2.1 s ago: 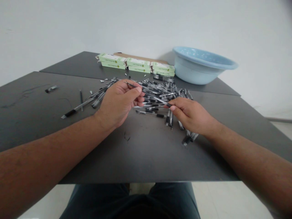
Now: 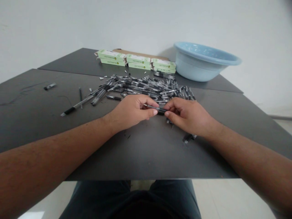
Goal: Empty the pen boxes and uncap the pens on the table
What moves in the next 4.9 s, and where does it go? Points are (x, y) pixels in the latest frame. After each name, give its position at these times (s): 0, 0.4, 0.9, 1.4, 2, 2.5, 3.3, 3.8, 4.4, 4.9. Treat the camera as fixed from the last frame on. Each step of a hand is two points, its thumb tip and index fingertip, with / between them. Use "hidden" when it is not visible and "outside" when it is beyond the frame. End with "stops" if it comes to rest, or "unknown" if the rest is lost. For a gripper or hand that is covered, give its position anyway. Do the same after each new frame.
left hand: (157, 112)/(157, 108) (154, 111)/(152, 108) (153, 111)/(151, 112) (152, 110)/(150, 112) (152, 112)/(151, 114) (153, 113)/(152, 115) (152, 113)/(152, 116) (136, 90)/(134, 92) (96, 92)/(90, 89) (96, 96)/(89, 92)

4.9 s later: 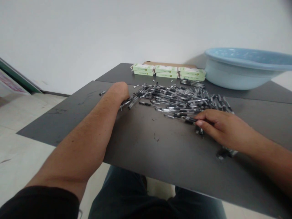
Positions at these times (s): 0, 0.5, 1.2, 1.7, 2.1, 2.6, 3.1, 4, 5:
left hand: (130, 100)/(126, 97) (140, 90)/(138, 92) (174, 113)/(176, 112) (175, 117)/(176, 117) (175, 118)/(178, 120) (176, 119)/(178, 121) (179, 121)/(183, 115) (178, 117)/(177, 118) (178, 117)/(176, 118)

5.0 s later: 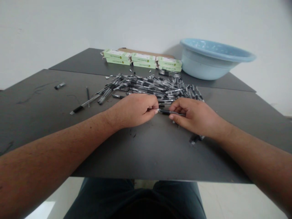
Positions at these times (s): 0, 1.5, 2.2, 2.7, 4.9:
left hand: (155, 110)/(154, 111) (156, 110)/(153, 111) (156, 110)/(153, 112) (155, 111)/(152, 113) (107, 94)/(101, 94)

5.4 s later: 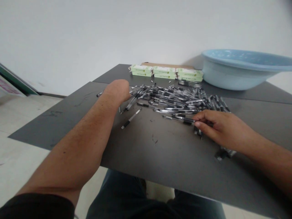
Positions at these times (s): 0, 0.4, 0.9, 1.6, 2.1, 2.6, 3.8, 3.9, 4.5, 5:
clear pen with black grip: (188, 122) (189, 122) (190, 122) (192, 122) (193, 120) (194, 110) (192, 113) stops
left hand: (127, 95)/(126, 94) (153, 90)/(156, 87) (172, 110)/(175, 110) (176, 129)/(177, 131) (175, 125)/(177, 125) (175, 111)/(176, 110) (181, 112)/(182, 108) (182, 112)/(181, 110) (182, 112)/(174, 119) (183, 112)/(174, 117)
right hand: (196, 123)/(193, 123) (196, 123)/(193, 123) (197, 123)/(194, 122) (201, 124)/(197, 125) (201, 124)/(197, 124) (206, 115)/(203, 114) (204, 118)/(199, 118) stops

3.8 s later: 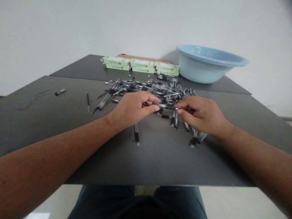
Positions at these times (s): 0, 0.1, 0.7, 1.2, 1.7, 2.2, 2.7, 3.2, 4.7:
clear pen with black grip: (168, 107) (168, 107) (168, 109) (168, 108) (165, 110) (164, 99) (163, 98) (163, 97) (164, 100)
left hand: (158, 107)/(158, 103) (158, 107)/(158, 105) (157, 108)/(151, 115) (158, 108)/(152, 113) (156, 112)/(163, 107) (150, 100)/(151, 97) (149, 99)/(150, 96) (149, 99)/(150, 96) (150, 101)/(153, 98)
right hand: (179, 111)/(175, 112) (179, 111)/(175, 112) (179, 112)/(175, 113) (179, 112)/(175, 113) (175, 112)/(169, 110) (182, 103)/(179, 99) (183, 99)/(178, 98) (182, 101)/(180, 98) (184, 97)/(183, 104)

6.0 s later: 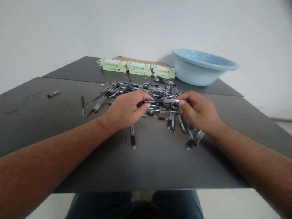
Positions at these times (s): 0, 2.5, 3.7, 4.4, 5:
clear pen with black grip: (160, 102) (162, 79) hidden hidden hidden
clear pen with black grip: hidden hidden hidden (178, 108) (193, 90)
right hand: (178, 102)/(177, 101) (162, 79)/(164, 75) (187, 92)/(184, 93) (183, 111)/(178, 107) (196, 96)/(191, 94)

